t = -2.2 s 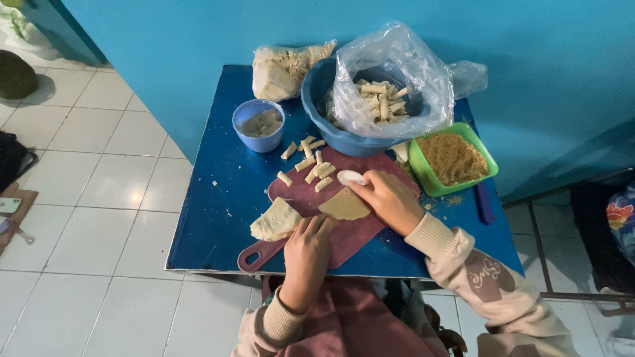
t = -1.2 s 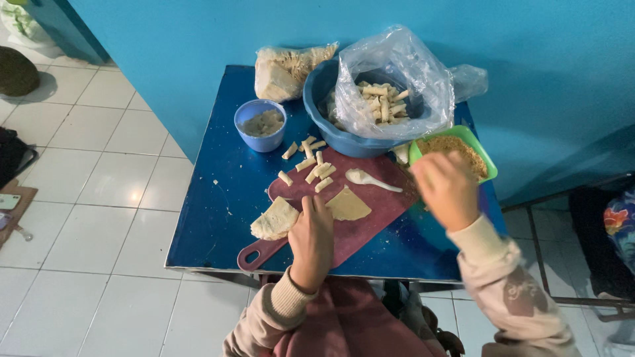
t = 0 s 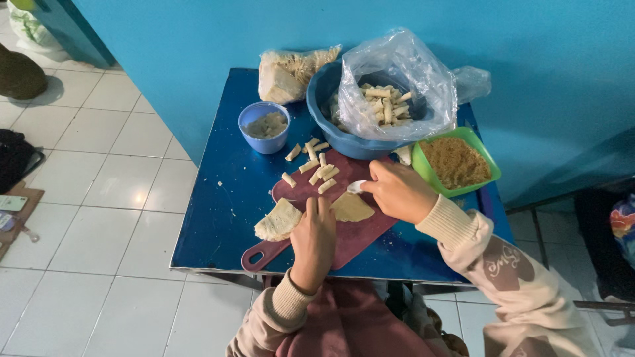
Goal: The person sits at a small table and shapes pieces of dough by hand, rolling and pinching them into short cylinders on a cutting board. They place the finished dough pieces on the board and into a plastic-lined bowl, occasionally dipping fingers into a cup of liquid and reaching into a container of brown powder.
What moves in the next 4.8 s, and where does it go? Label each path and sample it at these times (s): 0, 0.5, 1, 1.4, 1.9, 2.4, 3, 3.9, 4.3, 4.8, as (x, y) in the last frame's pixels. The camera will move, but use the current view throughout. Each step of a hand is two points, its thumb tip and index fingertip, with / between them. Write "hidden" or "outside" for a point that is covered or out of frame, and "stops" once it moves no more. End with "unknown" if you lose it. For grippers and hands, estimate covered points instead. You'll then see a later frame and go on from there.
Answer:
white plastic spoon: (359, 186) (365, 173) stops
left hand: (331, 210)/(324, 211) (333, 210)/(325, 209) (335, 211)/(327, 215) (331, 212)/(328, 215) (333, 213)/(327, 215) (339, 221)/(330, 214) (338, 222)/(332, 215) (348, 220)/(343, 212) (350, 220)/(345, 212) (345, 234)/(343, 223)
right hand: (374, 190)/(361, 191) (380, 185)/(375, 182) (383, 193)/(380, 188) (429, 172)/(427, 159) (440, 173)/(437, 168) (395, 180)/(396, 183) (355, 220)/(352, 211) (366, 213)/(371, 208) (363, 213)/(362, 206) (362, 229)/(355, 218)

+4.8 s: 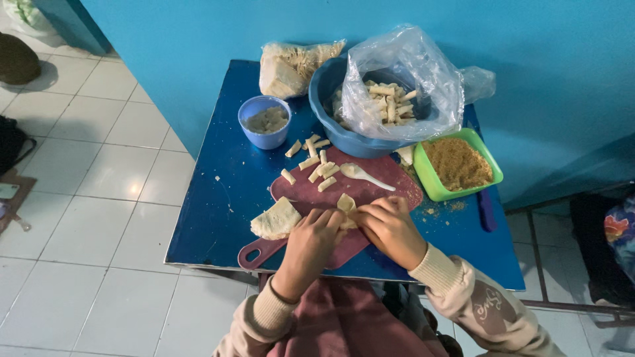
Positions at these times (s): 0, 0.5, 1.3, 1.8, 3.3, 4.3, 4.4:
thin dough wrapper: (347, 210) (346, 203) (347, 206) (345, 202) (333, 170) (321, 195) (321, 195)
thin dough wrapper: hidden hidden hidden hidden (294, 214) (301, 192) (333, 198)
left hand: (343, 232)/(341, 221) (350, 215)/(339, 211) (346, 217)/(343, 203) (335, 210)/(341, 199) (293, 219)/(292, 213) (295, 199)/(295, 188) (329, 206)/(330, 198)
right hand: (360, 228)/(353, 216) (355, 210)/(352, 204) (353, 216)/(350, 202) (351, 208)/(346, 197) (343, 173)/(338, 159) (365, 185)/(361, 174) (372, 181)/(371, 164)

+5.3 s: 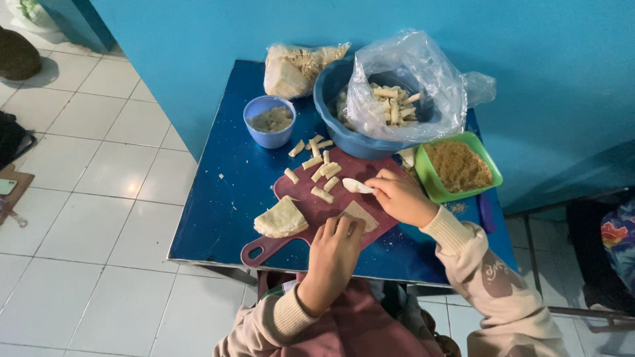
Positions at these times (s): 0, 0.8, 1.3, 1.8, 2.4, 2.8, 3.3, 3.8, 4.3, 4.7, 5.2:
white plastic spoon: (360, 186) (367, 206) (361, 203) (370, 190) (374, 175) (370, 183) stops
left hand: (354, 240)/(362, 224) (356, 241)/(362, 223) (357, 242)/(363, 222) (356, 242)/(363, 223) (356, 242)/(361, 224) (349, 241)/(359, 222) (336, 227)/(327, 224) (339, 223)/(333, 217) (347, 229)/(333, 212) (349, 232)/(333, 208) (342, 228)/(336, 209)
right hand: (374, 189)/(367, 184) (384, 206)/(373, 203) (379, 218)/(358, 204) (386, 211)/(369, 194) (380, 192)/(379, 184) (438, 168)/(434, 168) (442, 182)/(439, 172) (452, 172)/(454, 171) (355, 219)/(356, 214) (357, 231)/(356, 219) (358, 225)/(364, 215)

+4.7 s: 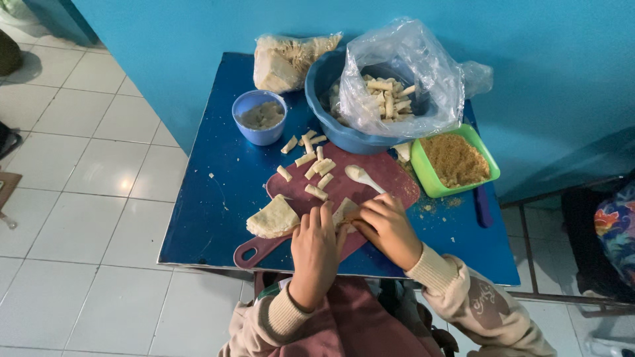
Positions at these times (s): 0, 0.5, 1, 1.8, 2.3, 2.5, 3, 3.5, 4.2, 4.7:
left hand: (345, 228)/(329, 203) (338, 223)/(331, 205) (342, 222)/(339, 206) (347, 226)/(345, 221) (350, 235)/(343, 219) (345, 231)/(346, 223) (346, 214)/(340, 213) (337, 223)/(344, 213) (342, 211)/(342, 205) (340, 217)/(340, 201)
right hand: (353, 226)/(352, 214) (355, 220)/(360, 209) (370, 218)/(373, 208) (360, 219)/(361, 211) (360, 229)/(351, 218) (360, 235)/(351, 220) (354, 217)/(354, 212) (357, 222)/(350, 212) (354, 216)/(352, 207) (353, 217)/(349, 204)

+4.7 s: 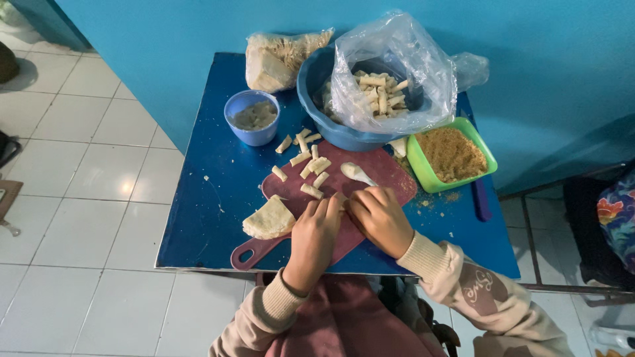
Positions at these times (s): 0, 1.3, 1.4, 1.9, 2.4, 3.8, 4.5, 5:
thin dough wrapper: (343, 204) (322, 167) stops
thin dough wrapper: hidden (291, 214) (291, 214) (286, 212) (284, 208) (283, 210) (264, 202) (291, 182)
left hand: (339, 214)/(338, 198) (299, 228)/(301, 222) (300, 219)/(292, 208) (288, 215)/(285, 212) (286, 221)/(282, 214) (284, 215)/(279, 209) (245, 194)/(246, 192) (293, 183)/(290, 181)
right hand: (352, 214)/(348, 201) (336, 168)/(327, 159) (330, 171)/(320, 160) (313, 218)/(309, 206) (312, 228)/(297, 217) (313, 225)/(296, 218) (306, 228)/(284, 216) (361, 184)/(356, 170)

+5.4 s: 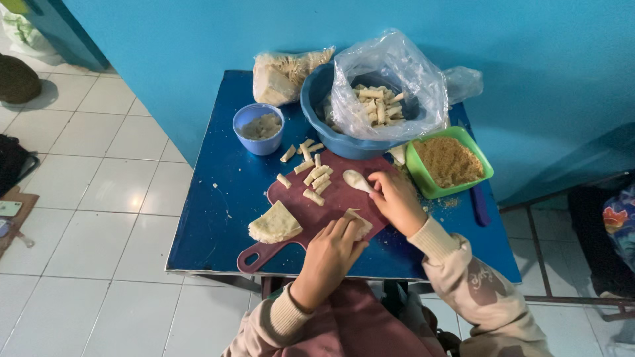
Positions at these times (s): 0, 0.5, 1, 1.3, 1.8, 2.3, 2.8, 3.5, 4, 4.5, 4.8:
white plastic spoon: (359, 181) (359, 204) (362, 198) (367, 195) (371, 180) (375, 184) stops
thin dough wrapper: (357, 224) (357, 226) (357, 224) (358, 226) (357, 226) (355, 226) (355, 226) (343, 224) (348, 226) stops
left hand: (365, 245)/(361, 229) (345, 241)/(348, 226) (344, 241)/(348, 226) (345, 239)/(348, 227) (345, 240)/(346, 226) (342, 238)/(334, 232) (339, 230)/(335, 230) (346, 236)/(336, 221) (339, 232)/(335, 223) (343, 228)/(342, 225) (349, 232)/(346, 226)
right hand: (371, 194)/(370, 179) (380, 216)/(359, 205) (377, 216)/(361, 199) (387, 213)/(370, 199) (392, 196)/(394, 193) (432, 169)/(430, 170) (437, 161)/(439, 162) (348, 232)/(349, 223) (356, 231)/(360, 222) (363, 228)/(367, 221) (362, 228)/(366, 221)

